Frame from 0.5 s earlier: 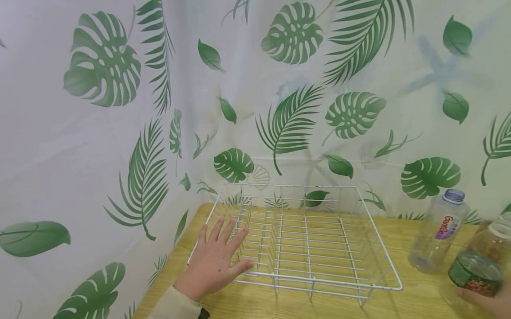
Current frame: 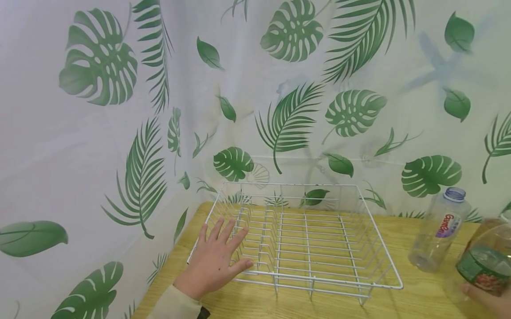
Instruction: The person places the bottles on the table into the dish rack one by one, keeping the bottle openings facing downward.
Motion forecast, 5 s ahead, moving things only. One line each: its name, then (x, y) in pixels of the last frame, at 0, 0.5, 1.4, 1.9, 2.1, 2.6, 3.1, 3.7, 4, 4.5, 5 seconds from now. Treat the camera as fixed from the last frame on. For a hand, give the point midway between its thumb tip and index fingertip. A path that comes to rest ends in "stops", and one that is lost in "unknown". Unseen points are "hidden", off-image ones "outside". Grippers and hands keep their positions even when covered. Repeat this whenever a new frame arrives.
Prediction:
clear bottle with green label: (480, 259) (483, 251) (382, 226) (345, 238) (337, 243) (328, 249) (331, 248) (338, 246) (340, 248) (346, 260) (347, 260)
left hand: (259, 236) (257, 234) (266, 226) (298, 235) (312, 242) (315, 244) (318, 245) (326, 246) (333, 249) (341, 265) (341, 260)

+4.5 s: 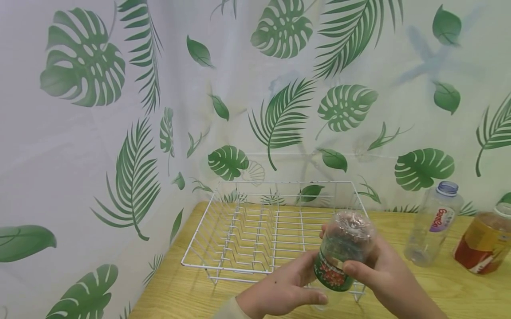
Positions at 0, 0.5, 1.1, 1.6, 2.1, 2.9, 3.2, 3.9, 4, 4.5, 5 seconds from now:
clear bottle with green label: (339, 258) (340, 257) (346, 256) (347, 257) (348, 259) (351, 260) (348, 234) (308, 173) (303, 169) (291, 173) (287, 180)
left hand: (334, 262) (334, 258) (296, 227) (245, 217) (219, 214) (215, 218) stops
right hand: (337, 231) (338, 229) (342, 226) (343, 225) (344, 225) (347, 224) (346, 204) (311, 151) (307, 148) (298, 156) (294, 161)

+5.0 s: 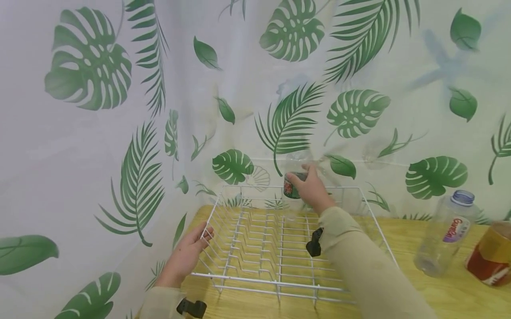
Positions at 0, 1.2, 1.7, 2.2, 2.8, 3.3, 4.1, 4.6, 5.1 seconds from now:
right hand: (301, 166) (309, 167) (319, 161) (346, 157) (411, 169) (458, 193) (463, 208) (435, 221) unknown

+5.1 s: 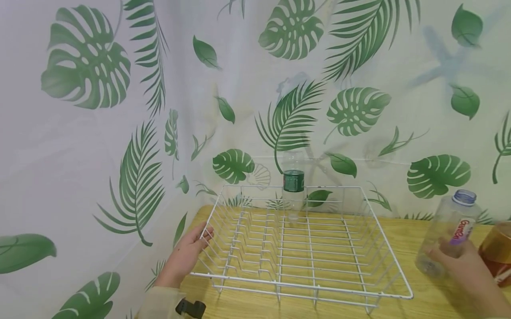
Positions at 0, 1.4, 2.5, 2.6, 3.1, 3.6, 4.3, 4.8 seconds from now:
clear Ganten bottle with purple neck: hidden (450, 212) (361, 250) (354, 257) (334, 280) (342, 285) (355, 267) (365, 280)
left hand: (218, 222) (218, 221) (294, 236) (305, 243) (327, 268) (327, 270) (336, 265) (346, 281)

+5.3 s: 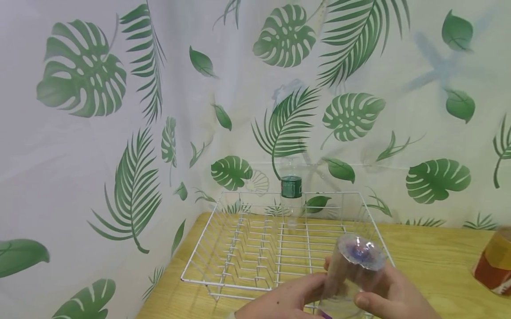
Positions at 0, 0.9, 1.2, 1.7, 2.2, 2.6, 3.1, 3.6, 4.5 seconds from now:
clear Ganten bottle with purple neck: (348, 280) (360, 278) (363, 278) (366, 288) (378, 284) (403, 228) (359, 179) (336, 171) (320, 192)
left hand: (341, 287) (248, 218) (215, 219) (219, 225) stops
right hand: (347, 263) (352, 250) (354, 251) (359, 256) (375, 245) (399, 196) (357, 154) (338, 146) (323, 169)

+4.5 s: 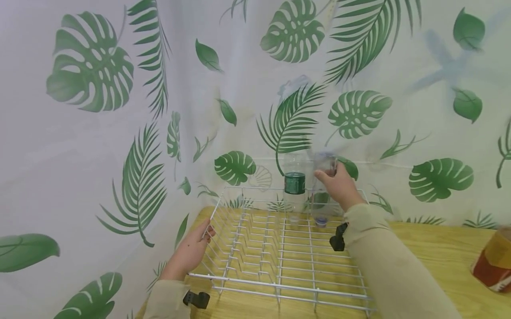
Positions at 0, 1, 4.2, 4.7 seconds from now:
bottle with yellow and red label: (494, 261) (494, 261) hidden (508, 259)

